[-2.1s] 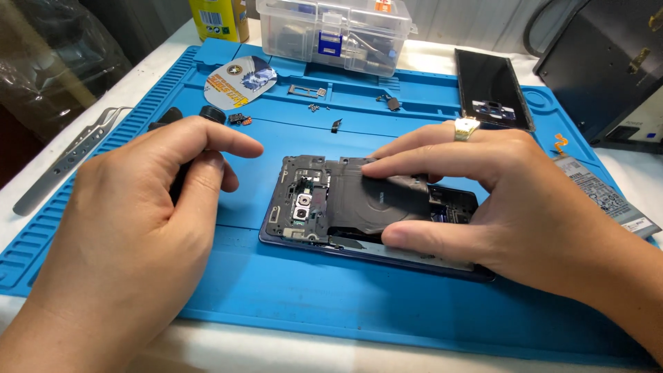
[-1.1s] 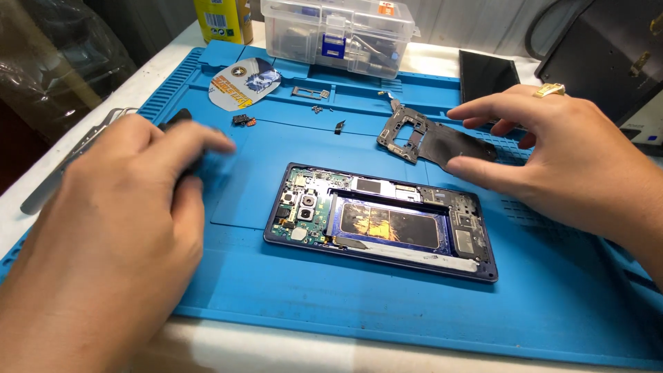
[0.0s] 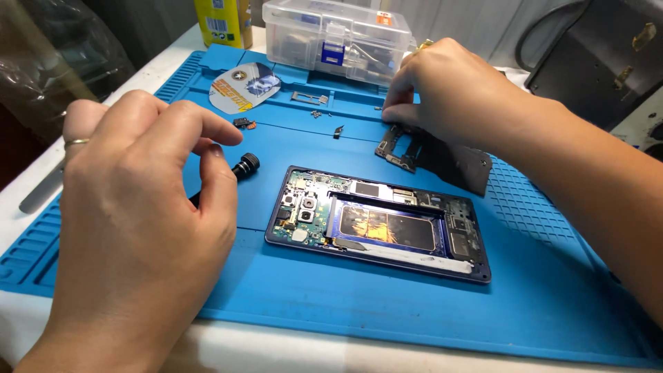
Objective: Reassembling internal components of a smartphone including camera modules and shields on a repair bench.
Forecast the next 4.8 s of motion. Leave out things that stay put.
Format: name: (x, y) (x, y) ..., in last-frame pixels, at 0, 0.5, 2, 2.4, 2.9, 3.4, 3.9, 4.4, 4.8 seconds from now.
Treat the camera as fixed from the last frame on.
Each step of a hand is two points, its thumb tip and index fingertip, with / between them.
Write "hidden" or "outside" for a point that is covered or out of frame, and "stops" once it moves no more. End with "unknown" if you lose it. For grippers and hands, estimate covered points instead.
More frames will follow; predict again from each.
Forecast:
small black sensor module with flex cable: (366, 131) (334, 154) (278, 174) (307, 186) (333, 201) (325, 212) stops
left hand: (203, 161)/(230, 154) (264, 168)/(285, 134) (276, 198)/(292, 165) (293, 203)/(300, 161) (267, 229)/(287, 188) (260, 255)/(289, 229) (258, 266)/(291, 245) (263, 271)/(294, 249) (265, 272)/(293, 253)
right hand: (394, 114)/(394, 107) (339, 146)/(326, 137) (341, 197)/(317, 168) (329, 199)/(308, 166) (334, 191)/(327, 194) (326, 203)/(321, 207) stops

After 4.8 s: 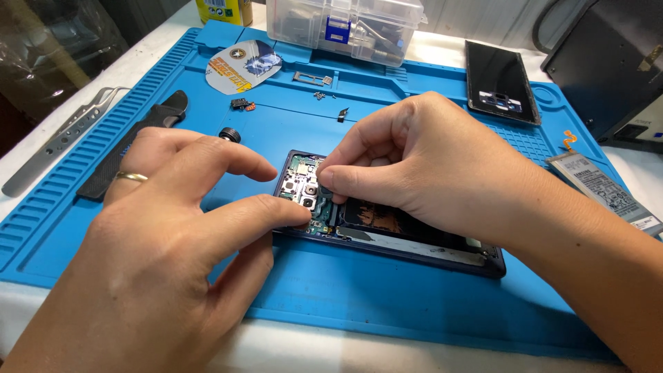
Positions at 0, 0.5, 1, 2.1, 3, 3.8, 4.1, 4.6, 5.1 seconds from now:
black midframe shield with charging coil: hidden hidden hidden (418, 118) (359, 190) (348, 193) (349, 192) (357, 195) (355, 198)
small black sensor module with flex cable: (325, 193) (326, 192) (330, 180) (332, 180) hidden (322, 186) (322, 186) (322, 184) (319, 190)
left hand: (264, 250)/(294, 231) (266, 248)/(300, 231) (334, 199)/(329, 159) (318, 189)/(324, 159) (284, 205)/(287, 76) (259, 183)/(295, 165) (256, 184)/(288, 167) (313, 187)/(324, 197) (304, 190)/(312, 191)
right hand: (326, 183)/(324, 184) (325, 185)/(327, 187) (342, 164)/(335, 175) (423, 168)/(397, 56) (355, 250)/(322, 131) (333, 238)/(321, 142) (334, 237)/(322, 139) (352, 243)/(325, 123) (346, 243)/(323, 144)

